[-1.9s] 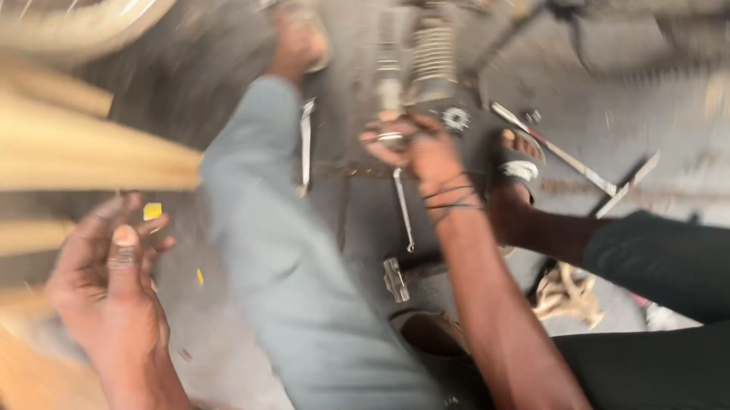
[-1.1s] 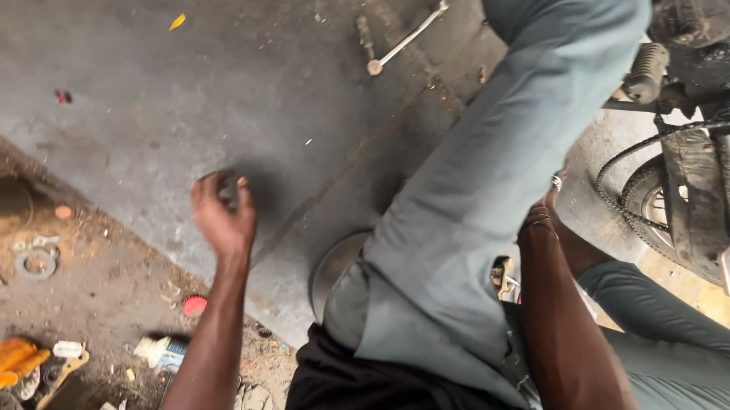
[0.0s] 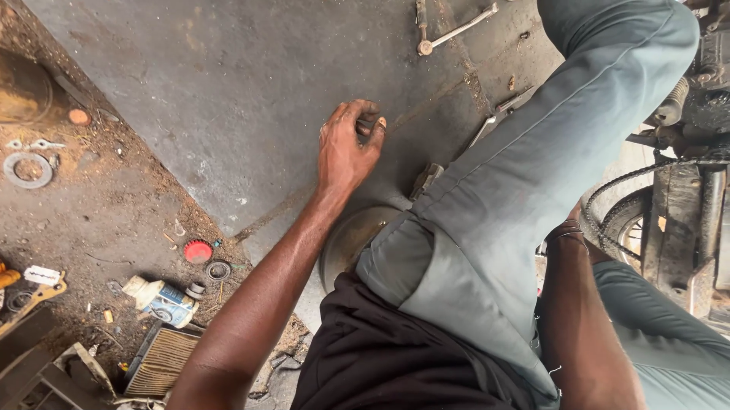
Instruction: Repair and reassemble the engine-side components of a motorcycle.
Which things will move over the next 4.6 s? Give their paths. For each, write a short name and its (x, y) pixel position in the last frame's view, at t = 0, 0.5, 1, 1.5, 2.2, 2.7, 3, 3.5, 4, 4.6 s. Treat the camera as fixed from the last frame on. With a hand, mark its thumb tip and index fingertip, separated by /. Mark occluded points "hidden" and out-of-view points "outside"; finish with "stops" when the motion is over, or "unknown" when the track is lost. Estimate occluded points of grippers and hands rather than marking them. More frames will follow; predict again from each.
steel impact driver: hidden hidden (553, 220) (691, 216) (706, 200) outside outside outside outside outside
left hand: (381, 123)/(375, 110) (371, 146)/(364, 130) (440, 118)/(424, 53) outside (723, 208)/(719, 176) outside/(719, 196) outside/(724, 218) outside/(720, 215) outside/(729, 222) outside/(715, 222)
right hand: (547, 201)/(527, 193) (537, 185)/(528, 185) (542, 212)/(541, 215) (693, 234)/(692, 214) (715, 215)/(708, 201) (725, 210)/outside outside outside outside outside

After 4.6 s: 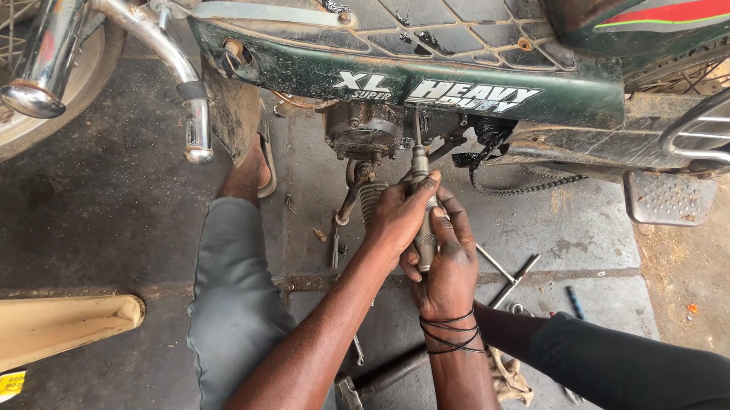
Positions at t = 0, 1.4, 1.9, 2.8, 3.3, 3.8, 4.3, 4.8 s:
steel impact driver: (422, 196) (403, 181) (408, 182) (418, 188) (419, 189) (415, 190) (421, 190) (427, 188)
short sledge hammer: (370, 385) (370, 385) (386, 364) (422, 325) (423, 313) (463, 379) (422, 303) (467, 292)
left hand: (436, 176)/(435, 202) (419, 157)/(406, 176) (429, 164)/(415, 184) (445, 163)/(428, 179) (443, 149)/(432, 180) (428, 150)/(429, 181) (421, 140)/(434, 174) (452, 169)/(429, 195)
right hand: (439, 215)/(433, 190) (370, 348)/(375, 327) (366, 374)/(374, 359) (403, 316)/(414, 303) (401, 294)/(404, 303) (434, 312)/(430, 310) (396, 293)/(405, 282) (434, 259)/(446, 234)

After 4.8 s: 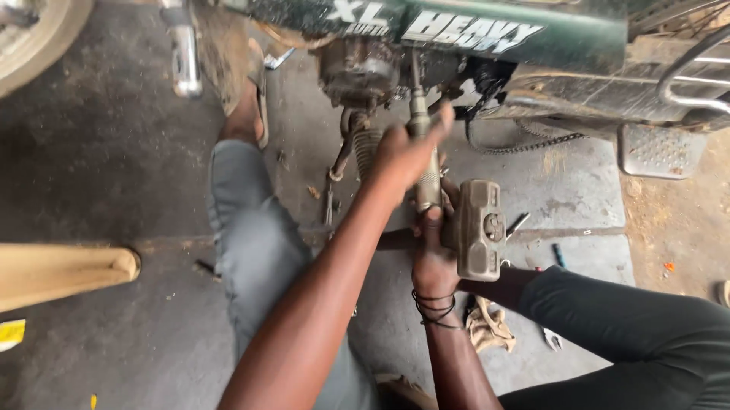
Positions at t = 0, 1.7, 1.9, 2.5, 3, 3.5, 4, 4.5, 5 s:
steel impact driver: (423, 139) (412, 140) (415, 138) (421, 134) (403, 149) (424, 135) (422, 151) (406, 181) (375, 186)
short sledge hammer: (468, 232) (431, 312) (402, 254) (455, 252) (434, 234) (531, 325) (463, 234) (418, 262) (387, 268)
left hand: (450, 117)/(425, 147) (439, 142)/(436, 144) (445, 144)/(431, 149) (439, 144)/(437, 140) (435, 137)/(423, 150) (451, 122)/(447, 127) (437, 132)/(437, 138) (426, 175)/(417, 175) (406, 184)/(388, 184)
right hand: (431, 209)/(443, 185) (422, 260)/(408, 260) (426, 251)/(409, 247) (426, 229)/(419, 225) (403, 217)/(423, 207) (453, 293)/(450, 291) (424, 226)/(429, 221) (396, 255)/(407, 252) (381, 284)/(397, 272)

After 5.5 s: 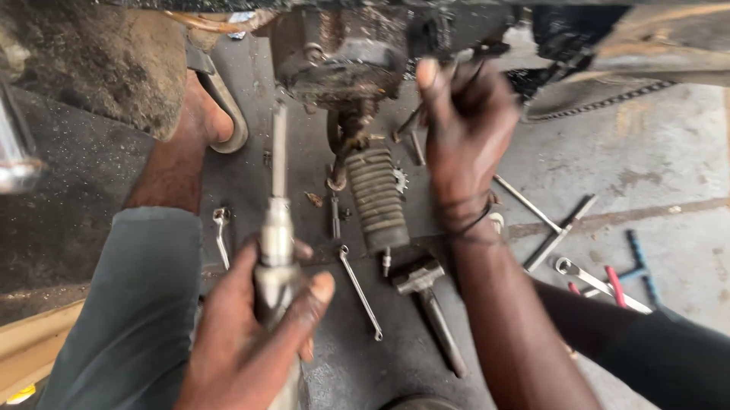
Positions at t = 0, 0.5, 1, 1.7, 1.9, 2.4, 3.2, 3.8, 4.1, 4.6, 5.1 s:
steel impact driver: (277, 273) (283, 298) (227, 271) (287, 307) (276, 303) (270, 272) (279, 274) (329, 301) (381, 307) (449, 201) (448, 183)
beige cloth rag: (532, 381) (532, 381) (532, 381) outside (405, 102) (402, 63) (410, 77) (419, 260) (371, 359) (375, 407) (375, 407)
left hand: (324, 288)/(306, 258) (339, 344)/(310, 297) (249, 235)/(258, 231) (340, 300)/(324, 288) (323, 294)/(310, 279) (316, 283)/(307, 258) (323, 287)/(314, 262) (370, 307)/(358, 291) (413, 305)/(407, 301) (483, 187)/(459, 199) (482, 169)/(445, 156)
right hand: (422, 72)/(447, 109) (429, 153)/(433, 160) outside (623, 150)/(601, 128) (456, 98)/(468, 79) (435, 38)/(445, 36) (431, 42)/(440, 44) (424, 257)/(428, 243) (370, 332)/(373, 304) (490, 274)/(449, 266) (472, 267)/(448, 230)

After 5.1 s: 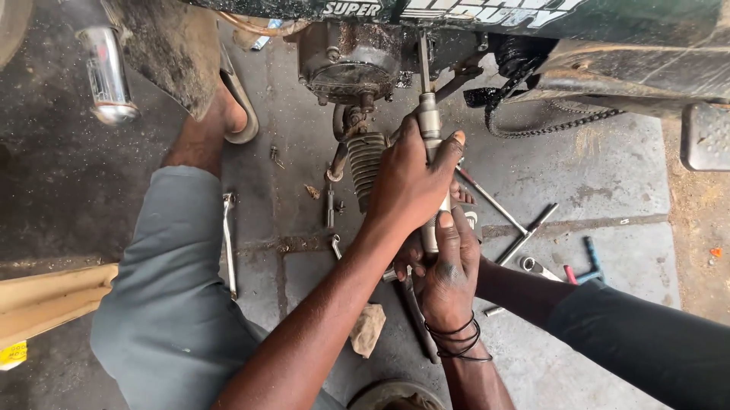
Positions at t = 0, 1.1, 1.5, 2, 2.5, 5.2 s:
short sledge hammer: (408, 296) (408, 296) (408, 296) (408, 296) (408, 296) (453, 337)
left hand: (459, 137)/(430, 130) (457, 131)/(437, 135) (454, 115)/(450, 141) (442, 130)/(452, 163) (421, 172)/(458, 151) (464, 167)/(447, 168)
right hand: (446, 215)/(429, 189) (444, 213)/(423, 200) (432, 202)/(454, 169) (437, 216)/(467, 178) (414, 225)/(461, 192) (426, 373)/(458, 343)

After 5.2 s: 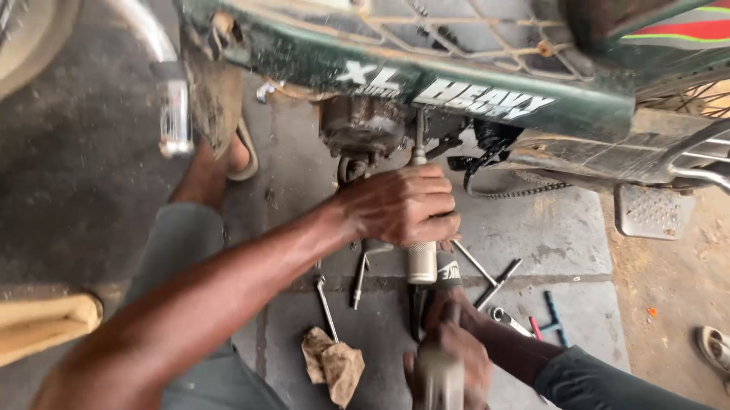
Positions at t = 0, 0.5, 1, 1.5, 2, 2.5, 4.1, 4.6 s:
steel impact driver: (421, 203) (422, 194) (420, 190) (416, 197) (415, 192) (425, 189) (421, 195) (421, 195)
short sledge hammer: (441, 370) (457, 343) (419, 319) (439, 383) (473, 382) (473, 344) (434, 332) hidden
left hand: (452, 222)/(438, 222) (454, 221)/(449, 217) (462, 219)/(451, 202) (455, 218)/(439, 212) (458, 207)/(440, 200) (472, 203)/(456, 194) (451, 228)/(436, 228) (459, 226)/(440, 223)
right hand: (414, 407)/(442, 379) (429, 293)/(414, 290) outside/(441, 405) (408, 380)/(429, 362) (390, 305)/(396, 295) (424, 290)/(420, 290) (408, 298)/(410, 277) unknown

